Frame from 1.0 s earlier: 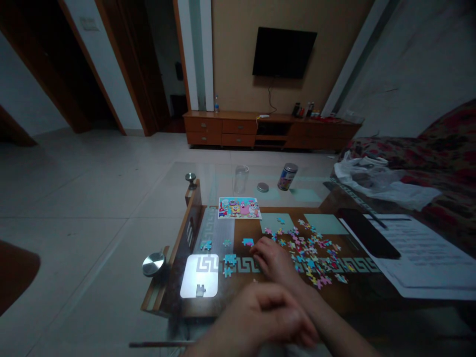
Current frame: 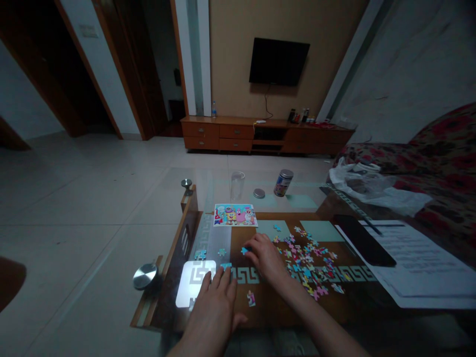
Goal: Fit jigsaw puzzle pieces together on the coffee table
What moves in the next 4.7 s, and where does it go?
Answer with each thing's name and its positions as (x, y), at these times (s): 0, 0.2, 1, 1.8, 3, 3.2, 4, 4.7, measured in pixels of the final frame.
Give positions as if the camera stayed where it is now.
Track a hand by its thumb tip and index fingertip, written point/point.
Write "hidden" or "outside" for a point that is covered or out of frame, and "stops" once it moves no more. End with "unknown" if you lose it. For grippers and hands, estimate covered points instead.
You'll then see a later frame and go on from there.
light blue jigsaw piece: (226, 266) (230, 262) (235, 251) stops
left hand: (245, 317)/(237, 280) (249, 318)/(242, 277) (252, 299)/(246, 264) stops

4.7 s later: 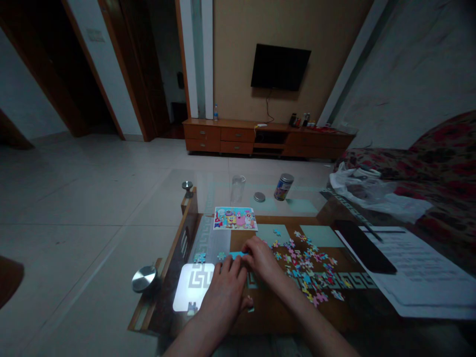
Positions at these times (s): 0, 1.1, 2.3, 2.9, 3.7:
left hand: (250, 302)/(247, 272) (250, 303)/(246, 286) (247, 299)/(243, 281) (265, 336)/(258, 310) (271, 349)/(263, 318)

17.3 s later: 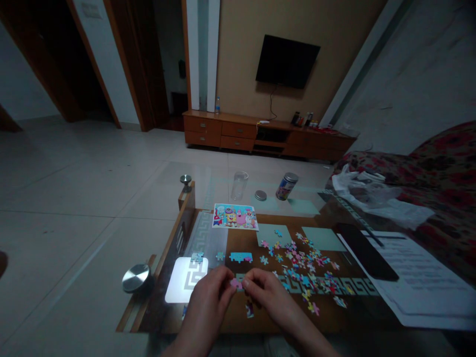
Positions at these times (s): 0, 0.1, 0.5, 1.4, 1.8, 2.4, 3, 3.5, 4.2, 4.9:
pink jigsaw piece: (237, 284) (237, 285) (237, 289) (236, 289) (237, 291) (235, 284) (213, 255) (213, 256) (227, 268) (236, 267)
left hand: (232, 286)/(235, 288) (230, 288)/(235, 285) (230, 291)/(235, 294) (229, 292)/(233, 294) (231, 294)/(233, 296) (225, 288)/(229, 290) (208, 259)/(211, 258) (209, 259)/(210, 258) (223, 273)/(225, 272) (231, 270)/(233, 268)
right hand: (238, 278)/(247, 292) (238, 280)/(248, 293) (238, 284)/(248, 295) (236, 283)/(242, 291) (235, 280)/(241, 291) (234, 275)/(237, 285) (238, 280)/(239, 284) (237, 281)/(238, 285) (248, 272)/(246, 277) (252, 268)/(249, 273)

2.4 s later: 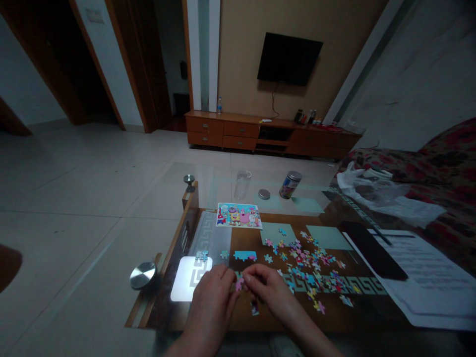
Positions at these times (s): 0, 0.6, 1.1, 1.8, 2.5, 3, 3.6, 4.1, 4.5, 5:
pink jigsaw piece: (239, 283) (218, 254) (217, 255) (232, 267) (240, 265) (240, 265) (240, 264) (240, 264) hidden hidden
left hand: (230, 286)/(234, 288) (213, 258)/(215, 257) (214, 258)/(215, 257) (227, 272)/(230, 270) (236, 269)/(237, 267) (236, 268)/(237, 266) (237, 269)/(236, 266) (236, 266)/(237, 265) (239, 275)/(242, 263) (238, 277)/(241, 264)
right hand: (239, 273)/(242, 283) (243, 278)/(244, 283) (241, 279)/(243, 283) (253, 271)/(251, 275) (256, 266)/(254, 271) (260, 264)/(258, 270) stops

